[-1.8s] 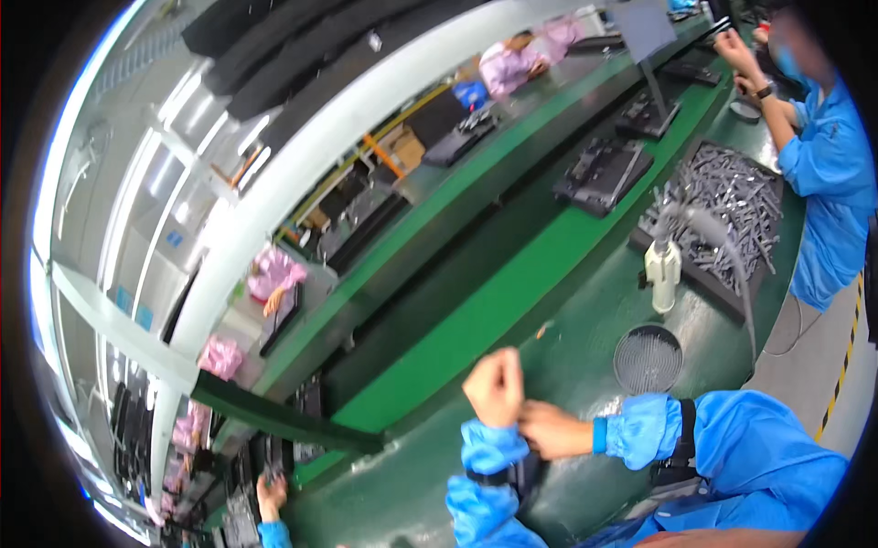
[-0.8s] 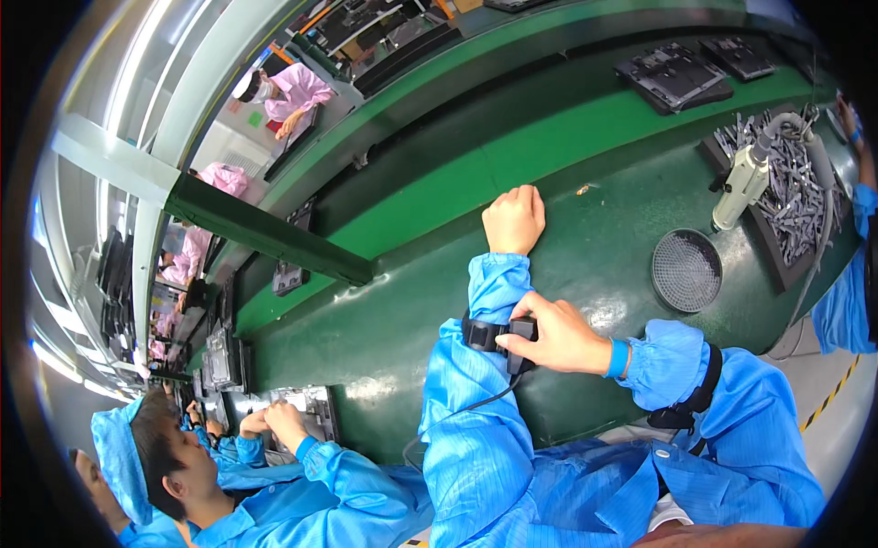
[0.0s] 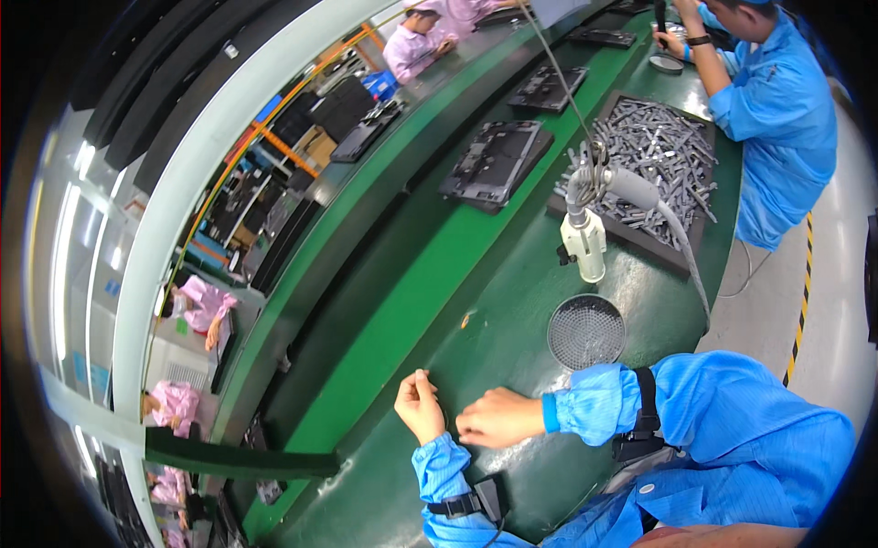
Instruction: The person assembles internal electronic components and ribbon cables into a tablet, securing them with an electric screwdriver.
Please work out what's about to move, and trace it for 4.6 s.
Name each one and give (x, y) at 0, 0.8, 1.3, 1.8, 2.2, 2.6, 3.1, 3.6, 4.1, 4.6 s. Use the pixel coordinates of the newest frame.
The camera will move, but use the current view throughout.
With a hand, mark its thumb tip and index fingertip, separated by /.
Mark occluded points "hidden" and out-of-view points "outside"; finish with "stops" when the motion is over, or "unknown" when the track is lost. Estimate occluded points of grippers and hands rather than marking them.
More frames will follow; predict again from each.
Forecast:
open gray tablet chassis: (494, 163) (494, 163) (494, 163) (494, 163) (494, 163) (494, 163) (494, 163) (494, 163) (464, 204) (464, 218)
right hand: (466, 440)/(470, 430) (462, 436)/(461, 425) (466, 439)/(461, 428) (458, 439)/(452, 426) (464, 437)/(459, 425) (461, 437)/(455, 423) (471, 429)/(471, 422) (468, 424)/(474, 421) (476, 345)/(476, 344) (476, 347)/(477, 335)

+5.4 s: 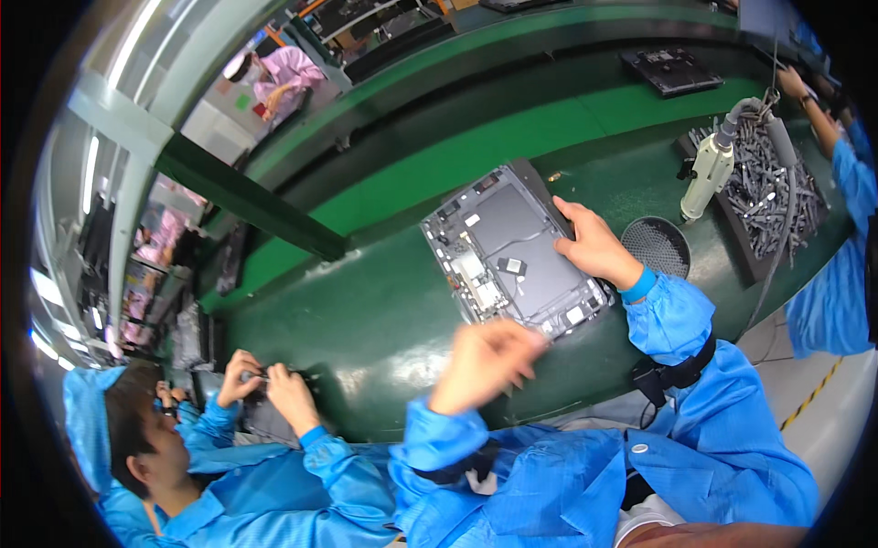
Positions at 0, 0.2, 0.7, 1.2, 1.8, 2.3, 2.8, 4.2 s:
cream electric screwdriver: (708, 175) (708, 175) (708, 175) (708, 175) (708, 175) (708, 175) (708, 175) (679, 206)
small black wired speaker module: (512, 266) (512, 266) (529, 267) (531, 329) (560, 309) (541, 314) hidden (549, 320)
left hand: (537, 338)/(534, 347) (440, 271)/(429, 297) (456, 256)/(463, 280) (452, 271)/(455, 277) (497, 323)/(490, 310) (514, 333)/(513, 323) (517, 339)/(518, 328) (527, 343)/(530, 326)
right hand: (561, 241)/(558, 197) (562, 242)/(546, 213) (540, 276)/(521, 256) (535, 316)/(541, 314) (548, 322)/(546, 305) (531, 329)/(533, 314) (549, 330)/(544, 325) (650, 196)/(636, 196)

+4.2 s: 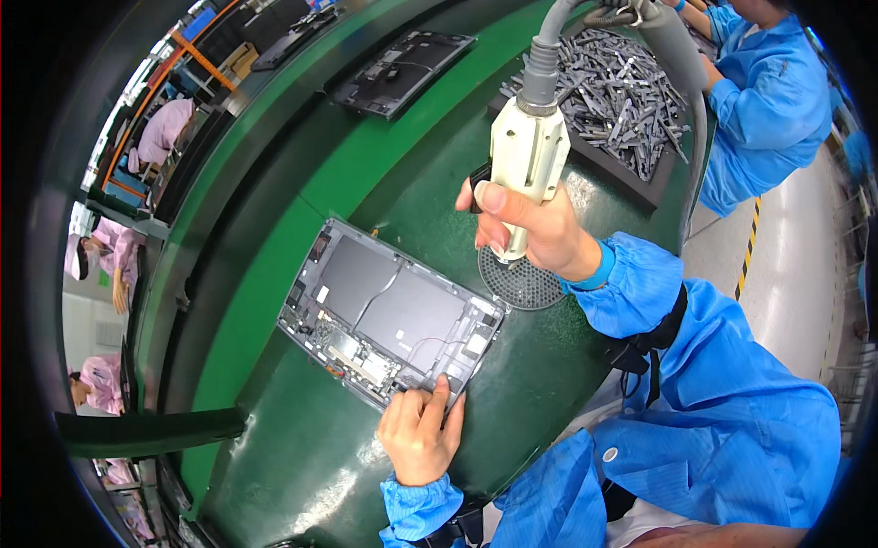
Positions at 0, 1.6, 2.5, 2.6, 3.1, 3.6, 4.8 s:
cream electric screwdriver: (525, 167) (474, 315) (467, 335) (445, 327) (709, 134) hidden (561, 186)
left hand: (454, 398)/(443, 385) (447, 391)/(443, 386) (449, 393)/(445, 387) (449, 393)/(444, 387) (412, 373)/(404, 362) (401, 368)/(395, 375) (403, 399)/(344, 385)
right hand: (481, 184)/(467, 189) (453, 368)/(406, 348) (415, 414)/(414, 373) (395, 408)/(398, 372) (737, 218)/(673, 199) unknown

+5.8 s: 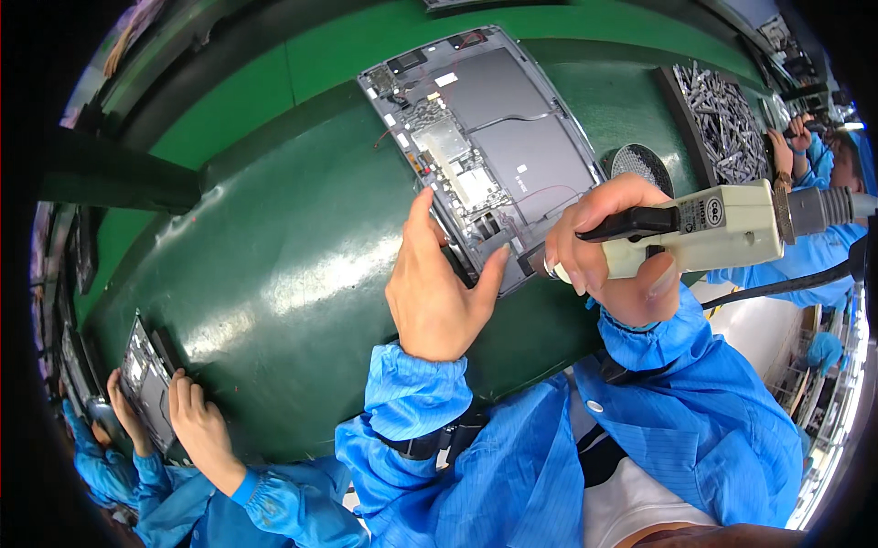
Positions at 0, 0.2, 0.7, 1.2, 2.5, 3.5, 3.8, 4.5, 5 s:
open gray tablet chassis: (480, 155) (477, 159) (486, 153) (500, 156) (551, 140) (462, 9) outside stops
open gray tablet chassis: outside outside outside outside outside outside (493, 145) (485, 202) (486, 195)
cream electric screwdriver: (679, 233) (661, 223) (675, 283) (732, 208) (735, 139) stops
small black wired speaker module: hidden hidden hidden hidden hidden outside outside (573, 256) (548, 318)
left hand: (494, 257)/(423, 193) (486, 254)/(425, 191) (492, 252)/(428, 189) (474, 239)/(422, 222) (363, 15)/(333, 41) (348, 52)/(343, 44) (509, 330)/(505, 315) (462, 299)/(436, 275) (547, 329)/(525, 290)
right hand: (662, 275)/(571, 207) (662, 259)/(570, 199) (574, 321)/(551, 259) (716, 199)/(703, 180) (595, 219)/(583, 173) (561, 24)/(493, 11) (578, 169)/(560, 117) (567, 263)/(559, 239) (554, 303)/(553, 294)

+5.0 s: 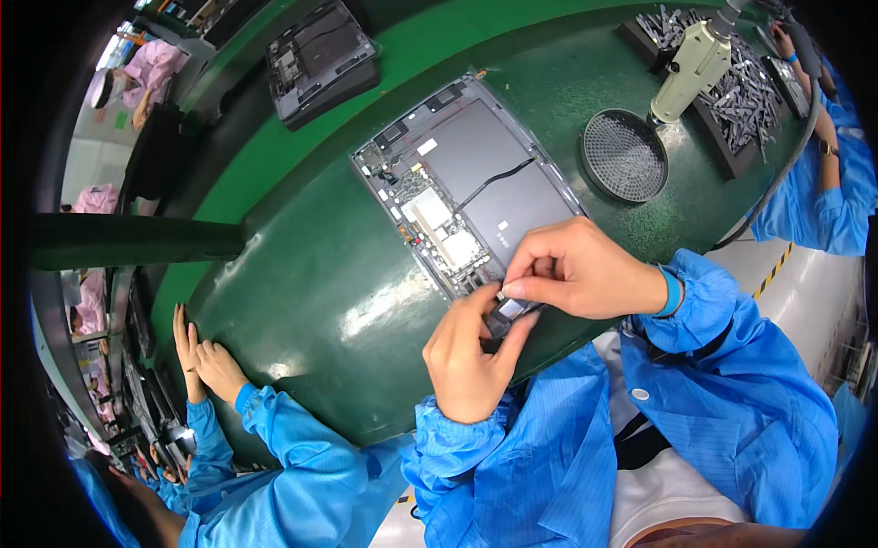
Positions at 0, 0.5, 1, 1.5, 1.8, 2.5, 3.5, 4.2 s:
cream electric screwdriver: (690, 70) (690, 70) (690, 70) (690, 70) (690, 70) (690, 70) (689, 117) (722, 199)
small black wired speaker module: (510, 308) (535, 294) (522, 299) (528, 303) (516, 315) (531, 296) stops
left hand: (528, 319)/(493, 285) (514, 324)/(493, 313) (503, 329)/(485, 309) (506, 335)/(491, 315) (508, 340)/(490, 314) (504, 332)/(501, 310) (511, 326)/(511, 307) (523, 313)/(524, 296)
right hand: (518, 294)/(520, 285) (539, 278)/(541, 270) (549, 280)/(541, 263) (530, 313)/(528, 300) (536, 309)/(530, 299) (675, 89)/(721, 65) (628, 115)/(629, 109) (710, 209)/(671, 166)

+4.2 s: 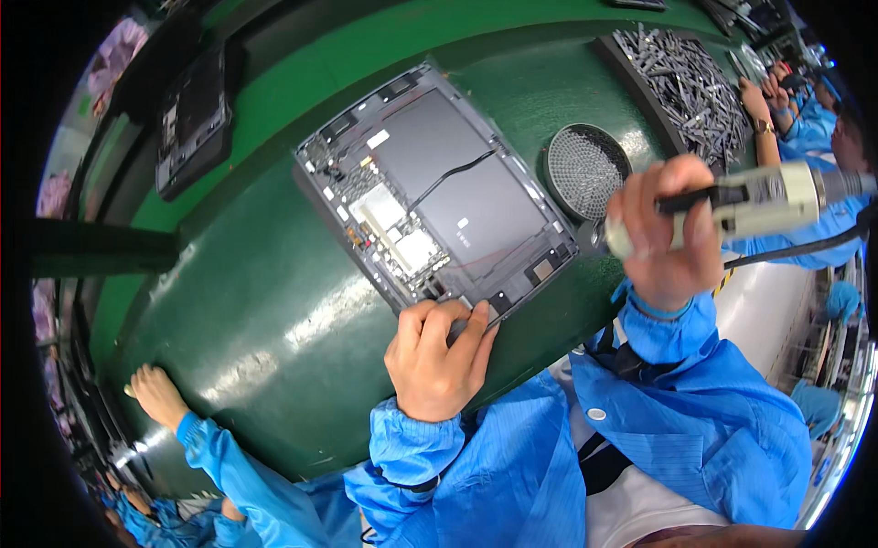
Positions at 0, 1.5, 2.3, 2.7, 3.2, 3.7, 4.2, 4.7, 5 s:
cream electric screwdriver: (720, 210) (723, 167) (696, 155) (697, 159) (620, 294) (555, 323) (575, 286) (677, 165) (668, 164)
left hand: (481, 329)/(483, 311) (478, 337)/(478, 317) (478, 337)/(475, 315) (447, 341)/(442, 326) (427, 320)/(367, 284) (438, 319)/(384, 283) (435, 315)/(385, 276) (480, 291)/(367, 251) (435, 317)/(379, 312)
right hand: (706, 219)/(662, 172) (689, 145)/(666, 134) (642, 146)/(632, 137) (649, 145)/(638, 133) (588, 318)/(549, 259) (528, 340)/(509, 280) (478, 314)/(483, 266) (633, 178)/(627, 164) (629, 244)/(626, 232)

